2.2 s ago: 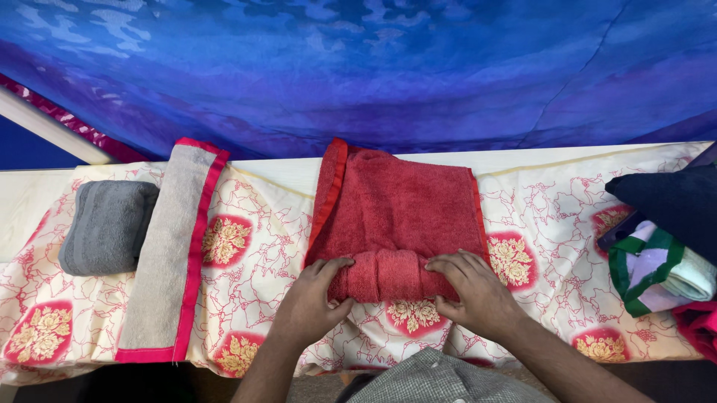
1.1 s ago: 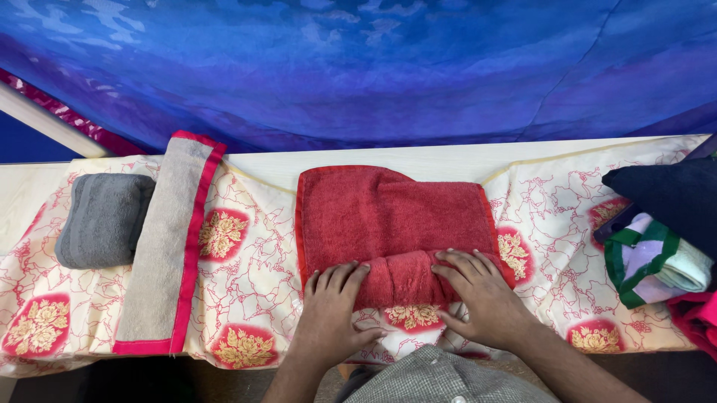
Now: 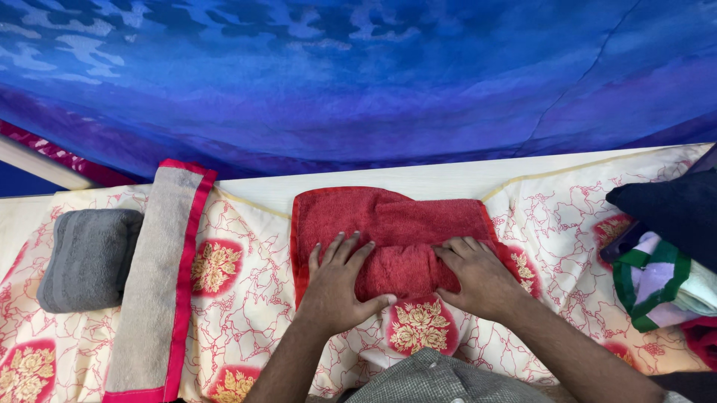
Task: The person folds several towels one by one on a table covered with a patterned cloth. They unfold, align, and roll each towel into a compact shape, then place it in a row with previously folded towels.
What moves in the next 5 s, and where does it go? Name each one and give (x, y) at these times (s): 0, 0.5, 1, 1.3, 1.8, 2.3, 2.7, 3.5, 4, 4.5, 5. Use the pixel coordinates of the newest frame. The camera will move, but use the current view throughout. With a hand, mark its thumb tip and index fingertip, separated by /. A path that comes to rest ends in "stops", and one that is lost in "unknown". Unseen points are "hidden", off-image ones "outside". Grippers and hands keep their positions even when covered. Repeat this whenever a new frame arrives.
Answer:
red towel: (398, 249) (401, 271) (391, 268) (388, 261) (390, 251) (388, 235) (394, 200) (391, 303) (385, 279) (386, 267) (393, 243)
left hand: (394, 302)/(367, 238) (400, 352)/(375, 302) (373, 292)/(341, 293) (361, 278)/(337, 263) (362, 303)/(349, 254) (372, 267)/(353, 221) (353, 227)/(347, 186) (355, 348)/(343, 296) (354, 283)/(339, 262) (323, 294)/(316, 256) (294, 230)/(300, 228)
right hand: (438, 296)/(437, 247) (442, 341)/(435, 288) (429, 313)/(427, 264) (423, 276)/(430, 255) (439, 292)/(438, 252) (415, 262)/(413, 214) (440, 213)/(423, 174) (432, 343)/(432, 283) (423, 287)/(423, 263) (447, 286)/(448, 241) (492, 209)/(490, 206)

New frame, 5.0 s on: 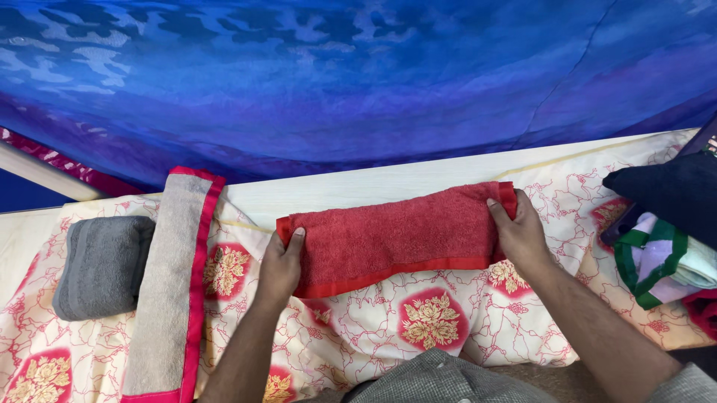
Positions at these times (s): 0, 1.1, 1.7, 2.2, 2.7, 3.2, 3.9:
red towel: (395, 238) (405, 302) (254, 247) (249, 255) (251, 248) (237, 248) (242, 243)
left hand: (298, 229)/(303, 228) (295, 332)/(306, 333) (185, 350)/(183, 330) (262, 371)/(261, 340) (250, 344)/(233, 328) (244, 341)/(220, 325) (266, 320)/(253, 285)
right hand: (490, 200)/(488, 198) (473, 232)/(466, 197) (349, 169)/(345, 161) (298, 152)/(295, 171) (284, 170)/(282, 156) (272, 163)/(285, 123) (248, 212)/(250, 181)

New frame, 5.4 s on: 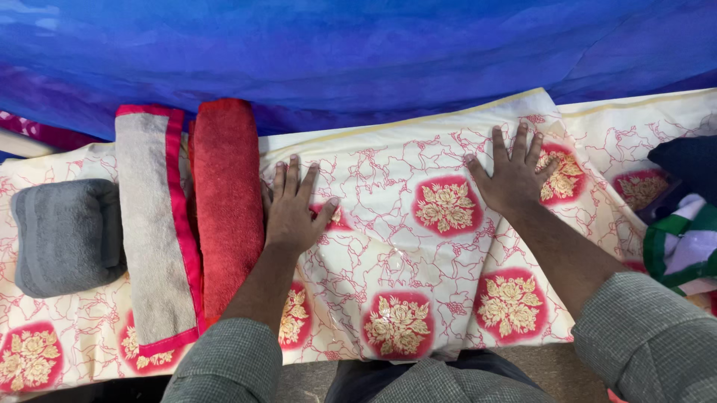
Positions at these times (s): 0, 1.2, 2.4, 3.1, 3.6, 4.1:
navy towel with green-lined flap: (688, 163) (688, 163) outside outside (575, 327) outside
left hand: (334, 203)/(313, 164) (442, 271)/(431, 259) (600, 277)/(582, 273) (575, 223)/(610, 205) (431, 268)/(456, 239) (368, 303)/(394, 271)
right hand: (467, 161)/(499, 127) (439, 206)/(447, 184) outside (652, 380)/(674, 369) (582, 398)/(550, 376) outside/(448, 333)

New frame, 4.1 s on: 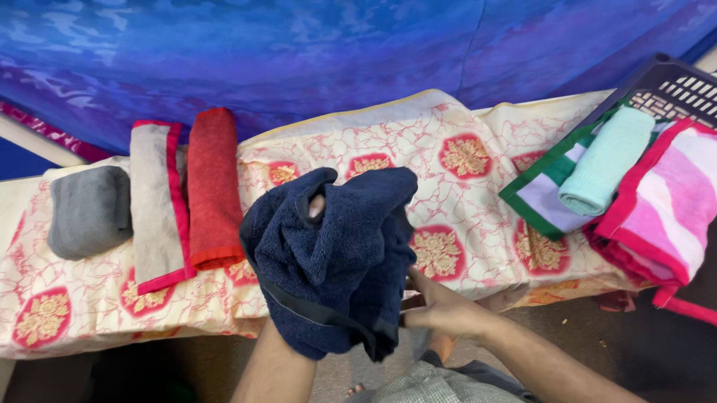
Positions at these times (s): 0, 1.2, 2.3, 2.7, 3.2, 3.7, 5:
navy towel with green-lined flap: (330, 257) (255, 374) (443, 380) outside outside (517, 385) (316, 363)
left hand: (305, 220)/(326, 199) (227, 303)/(248, 277) (338, 333)/(306, 308) (474, 330)/(485, 332) (480, 316)/(481, 305) (472, 321)/(430, 283) (350, 291)/(364, 307)
right hand: (400, 318)/(386, 270) (409, 327)/(405, 327) (513, 261)/(483, 277) (463, 296)/(437, 302) (496, 302)/(477, 274) (520, 285)/(493, 262) (365, 386)/(363, 306)

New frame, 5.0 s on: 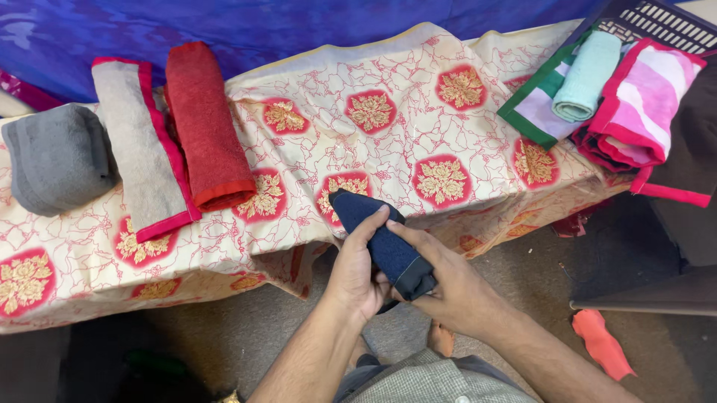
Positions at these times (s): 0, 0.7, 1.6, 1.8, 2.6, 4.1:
navy towel with green-lined flap: (387, 246) (400, 255) (511, 217) (509, 231) (432, 137) (511, 226)
left hand: (382, 208)/(395, 224) (350, 226)/(348, 220) (460, 223)/(449, 229) (450, 196)/(445, 190) (412, 103)/(407, 74) (474, 259)/(467, 212)
right hand: (405, 296)/(396, 221) (424, 214)/(408, 222) (548, 167)/(496, 190) (537, 177)/(495, 190) (464, 79)/(446, 71) (602, 170)/(565, 154)

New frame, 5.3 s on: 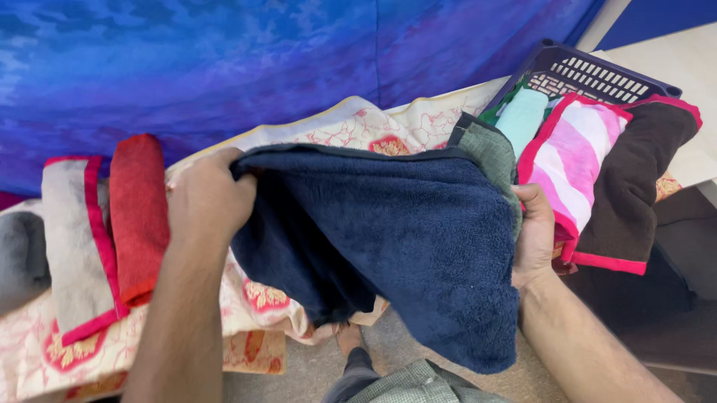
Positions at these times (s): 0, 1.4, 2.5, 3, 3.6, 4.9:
navy towel with green-lined flap: (387, 235) (352, 186) (382, 218) (382, 223) (374, 219) (374, 215)
left hand: (254, 169)/(246, 153) (418, 240)/(413, 221) (476, 349)/(454, 342) (447, 324)/(441, 322) (439, 336)/(436, 331) (459, 357)/(448, 337)
right hand: (513, 183)/(478, 180) (458, 190)/(425, 186) (508, 278)/(494, 274) (497, 267)/(509, 262) (505, 303)/(476, 274) (516, 281)/(503, 275)

